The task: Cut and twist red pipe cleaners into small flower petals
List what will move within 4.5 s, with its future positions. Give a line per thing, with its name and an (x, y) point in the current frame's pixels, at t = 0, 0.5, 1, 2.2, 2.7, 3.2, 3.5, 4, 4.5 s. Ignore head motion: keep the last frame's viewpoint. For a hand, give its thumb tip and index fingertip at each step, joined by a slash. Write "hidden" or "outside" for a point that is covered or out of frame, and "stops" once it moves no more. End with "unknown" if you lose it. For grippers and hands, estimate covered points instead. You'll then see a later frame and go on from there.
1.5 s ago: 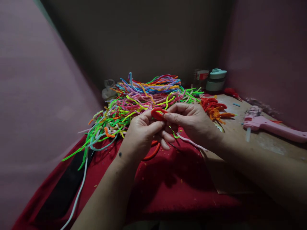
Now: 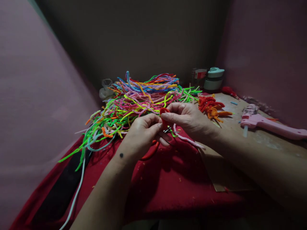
red pipe cleaner petal: (164, 114) (168, 116) (169, 112) (167, 112) (163, 109) (161, 119) stops
left hand: (169, 125)/(167, 126) (168, 125)/(163, 126) (164, 123)/(162, 124) (168, 121)/(167, 125) (163, 115)/(161, 113) (160, 118)/(162, 118) (158, 120)/(161, 124) (161, 118)/(160, 122) (161, 118)/(157, 123)
right hand: (162, 116)/(165, 119) (163, 112)/(169, 117) (165, 110)/(170, 115) (164, 109)/(171, 117) (162, 113)/(164, 118) (164, 125)/(159, 125) (164, 128)/(158, 130) (164, 123)/(159, 126) (160, 125)/(162, 132)

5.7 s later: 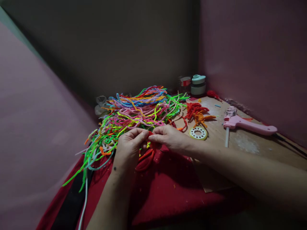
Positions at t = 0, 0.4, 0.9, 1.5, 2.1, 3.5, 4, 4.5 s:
left hand: (149, 131)/(147, 137) (151, 134)/(150, 138) (150, 138)/(151, 141) (150, 131)/(150, 133) (154, 135)/(153, 139) (154, 139)/(153, 144) (153, 142)/(155, 143) (152, 144)/(154, 144)

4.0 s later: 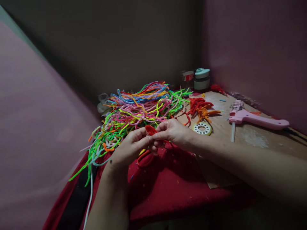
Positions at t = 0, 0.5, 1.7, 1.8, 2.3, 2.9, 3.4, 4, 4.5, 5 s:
left hand: (155, 138)/(157, 139) (154, 140)/(157, 140) (155, 136)/(155, 134) (155, 136)/(155, 134) (155, 136)/(155, 133) (158, 136)/(155, 137) (153, 140)/(156, 138) (155, 142)/(157, 139) (155, 142)/(157, 140) (157, 132)/(158, 127)
right hand: (151, 138)/(157, 141) (152, 138)/(156, 142) (155, 139)/(157, 140) (155, 139)/(157, 141) (155, 140)/(157, 139) (154, 143)/(158, 139) (157, 145)/(159, 142) stops

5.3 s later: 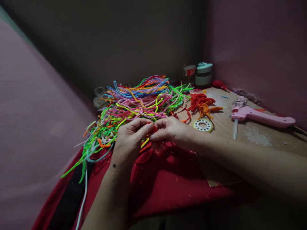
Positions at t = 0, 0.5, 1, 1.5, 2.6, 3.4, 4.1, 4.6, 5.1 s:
red pipe cleaner petal: (154, 129) (154, 119) (151, 121) (153, 119) (153, 125) (158, 116) (163, 108) (157, 115) (156, 116)
left hand: (153, 126)/(154, 126) (152, 122)/(151, 127) (152, 125)/(149, 130) (155, 128)/(153, 133) (156, 126)/(158, 127) (161, 127)/(161, 128) (164, 135)/(162, 140) (156, 124)/(156, 129) (153, 124)/(155, 130)
right hand: (150, 138)/(152, 136) (151, 127)/(156, 129) (152, 117)/(156, 126) (151, 128)/(156, 132) (149, 134)/(157, 139) (152, 119)/(159, 124) (157, 114)/(161, 117) (153, 121)/(157, 124) (154, 124)/(156, 125)

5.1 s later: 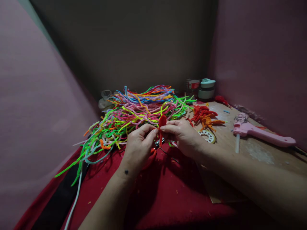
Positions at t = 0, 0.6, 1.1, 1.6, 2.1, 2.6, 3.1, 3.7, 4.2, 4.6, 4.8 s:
red pipe cleaner petal: (163, 122) (161, 124) (161, 125) (160, 125) (160, 125) (158, 125) (157, 127) (157, 126) (156, 126) (158, 128) (158, 129)
right hand: (160, 130)/(161, 131) (162, 131)/(164, 135) (160, 132)/(165, 136) (158, 132)/(162, 136) (160, 134)/(162, 135) (158, 134)/(163, 133) (159, 135)/(162, 135) (159, 132)/(162, 134) (158, 132)/(161, 133) (158, 134)/(161, 135) (160, 135)/(162, 135)

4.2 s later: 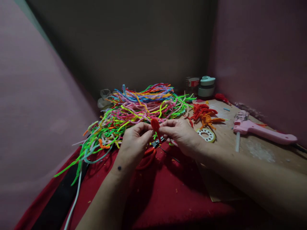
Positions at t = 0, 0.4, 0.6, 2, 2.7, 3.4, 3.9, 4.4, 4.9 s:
red pipe cleaner petal: (155, 125) (157, 127) (158, 128) (155, 128) (152, 130) (152, 136) (152, 137) (154, 139) (155, 145)
left hand: (156, 130)/(155, 132) (155, 133)/(157, 134) (159, 135)/(158, 135) (157, 132)/(158, 132) (154, 136)/(155, 136) (153, 142)/(153, 142) (154, 141)/(155, 144) (155, 133)/(153, 139) (154, 140)/(152, 144)
right hand: (157, 131)/(160, 132) (157, 133)/(161, 134) (159, 134)/(162, 134) (161, 135)/(160, 139) (160, 137)/(159, 140) (160, 139)/(160, 142) (161, 143)/(159, 144) (155, 145)/(158, 150) (155, 147)/(159, 153)

